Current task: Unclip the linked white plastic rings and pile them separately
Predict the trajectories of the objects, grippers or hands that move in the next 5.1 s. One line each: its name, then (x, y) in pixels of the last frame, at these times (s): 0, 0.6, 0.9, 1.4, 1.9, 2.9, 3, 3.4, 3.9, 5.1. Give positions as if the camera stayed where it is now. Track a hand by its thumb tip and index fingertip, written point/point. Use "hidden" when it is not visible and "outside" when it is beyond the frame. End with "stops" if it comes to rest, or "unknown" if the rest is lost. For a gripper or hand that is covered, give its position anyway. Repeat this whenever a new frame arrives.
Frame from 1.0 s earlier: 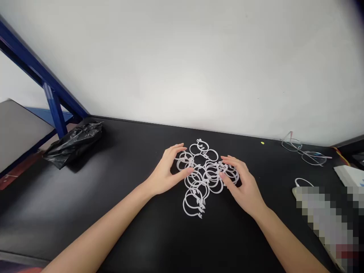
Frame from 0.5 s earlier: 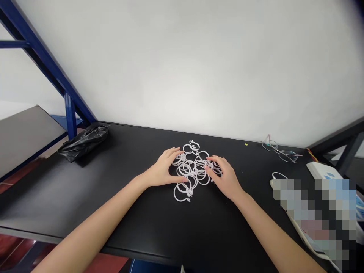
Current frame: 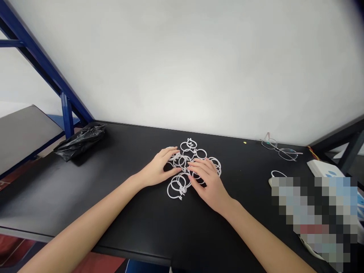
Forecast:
white plastic clip ring: hidden (190, 166) (190, 164) (189, 164) (187, 172) (180, 163) (180, 162) (182, 168) (180, 164) (181, 168)
left hand: (180, 170)/(181, 152) (185, 185)/(189, 160) (183, 181)/(188, 161) (184, 174)/(185, 155) (187, 181)/(190, 165) (183, 170)/(181, 159) (183, 171)/(181, 158) (183, 176)/(182, 163) (181, 173)/(181, 164) (185, 180)/(187, 159)
right hand: (192, 176)/(186, 171) (190, 170)/(188, 174) (192, 170)/(189, 172) (193, 171)/(187, 172) (190, 177)/(185, 183) (199, 167)/(198, 168) (199, 167)/(198, 167) (200, 166)/(200, 168) (201, 164)/(202, 164) (194, 174)/(192, 172)

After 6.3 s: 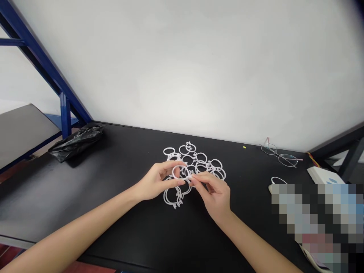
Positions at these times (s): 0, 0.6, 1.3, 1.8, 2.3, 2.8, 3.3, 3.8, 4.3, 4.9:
white plastic clip ring: (180, 172) (179, 173) (161, 154) (153, 150) (137, 143) (135, 146) stops
white plastic clip ring: (169, 151) (169, 151) (169, 151) (169, 151) (169, 151) (169, 151) (169, 151) (169, 151) (167, 149) (166, 160)
left hand: (183, 182)/(187, 167) (184, 182)/(188, 170) (170, 160)/(167, 152) (158, 153)/(154, 147) (142, 145)/(138, 142) (139, 147)/(135, 143) (157, 151)/(160, 143) (167, 158)/(170, 155) (167, 156)/(168, 156) (171, 168)/(166, 172)
right hand: (193, 180)/(190, 180) (193, 181)/(190, 180) (203, 172)/(194, 171) (205, 174)/(197, 180) (205, 182)/(208, 196) (208, 187)/(204, 195) (211, 185)/(213, 194) stops

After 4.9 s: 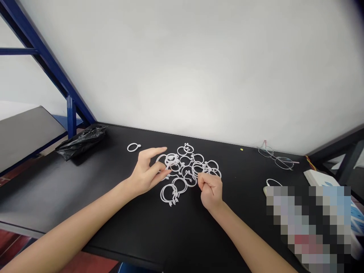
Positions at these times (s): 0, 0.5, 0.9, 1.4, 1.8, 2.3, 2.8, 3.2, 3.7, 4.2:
white plastic clip ring: (162, 161) (168, 173) (174, 181) (175, 184) (175, 177) (175, 177) (173, 177) (174, 178) (174, 177) (176, 180)
left hand: (167, 168)/(162, 172) (175, 181)/(171, 175) (174, 186)/(176, 187) (174, 186)/(177, 192) (175, 189)/(179, 172) (178, 181)/(181, 174) (178, 184)/(180, 176) (178, 183)/(179, 176) (179, 184)/(181, 176) (180, 186)/(184, 178)
right hand: (203, 185)/(206, 194) (200, 184)/(204, 195) (179, 183)/(177, 184) (179, 185)/(180, 189) (186, 181)/(186, 186) (187, 182)/(189, 188) (190, 182)/(191, 192) (189, 184)/(189, 194) (188, 182)/(189, 192) (190, 184)/(189, 192)

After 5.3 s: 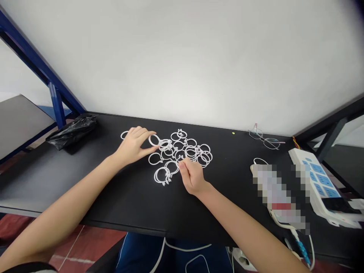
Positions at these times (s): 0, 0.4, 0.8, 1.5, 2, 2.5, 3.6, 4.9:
white plastic clip ring: (154, 140) (138, 136) (133, 133) (132, 139) (134, 141) stops
left hand: (158, 145)/(155, 136) (141, 139)/(141, 133) (138, 137)/(135, 130) (137, 140)/(132, 137) (134, 135)/(135, 136) (135, 139)/(137, 139) (154, 154)/(157, 154) (161, 145)/(160, 152)
right hand: (180, 163)/(183, 174) (181, 162)/(186, 173) (181, 161)/(187, 173) (179, 161)/(185, 173) (179, 162)/(186, 173) (179, 162)/(186, 173) (178, 162)/(185, 174) (169, 168)/(173, 151)

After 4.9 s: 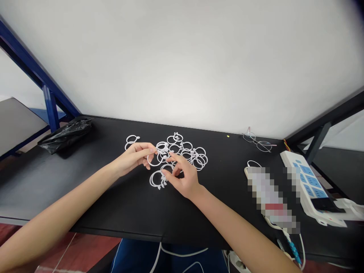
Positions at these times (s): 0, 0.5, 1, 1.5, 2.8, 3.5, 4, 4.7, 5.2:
white plastic clip ring: (154, 159) (157, 163) (158, 161) (159, 160) (163, 159) (164, 160) (163, 160) (163, 161) (162, 163)
left hand: (157, 149)/(156, 155) (160, 155)/(160, 160) (160, 150)/(164, 151) (163, 150)/(168, 155) (167, 165)/(173, 157) (166, 161)/(173, 161) (166, 161)/(171, 164) (167, 162)/(172, 163) (169, 165)/(169, 166)
right hand: (165, 171)/(168, 155) (170, 166)/(166, 159) (169, 167)/(167, 166) (169, 168)/(168, 168) (175, 165)/(172, 171) (174, 167)/(173, 177) stops

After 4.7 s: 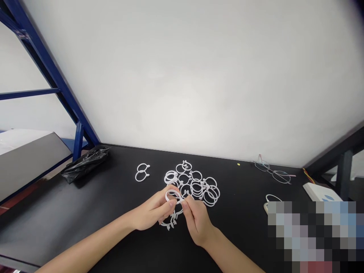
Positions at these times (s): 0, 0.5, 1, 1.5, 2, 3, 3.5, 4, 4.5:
white plastic clip ring: (173, 196) (172, 199) (157, 176) (137, 166) (136, 167) stops
left hand: (177, 198)/(181, 198) (179, 201)/(178, 201) (163, 178)/(160, 177) (144, 168)/(141, 165) (144, 169)/(145, 164) (165, 185)/(172, 184) (165, 185)/(170, 185) (167, 186)/(171, 183) (166, 180)/(168, 179)
right hand: (184, 203)/(187, 217) (183, 202)/(186, 215) (187, 197)/(191, 212) stops

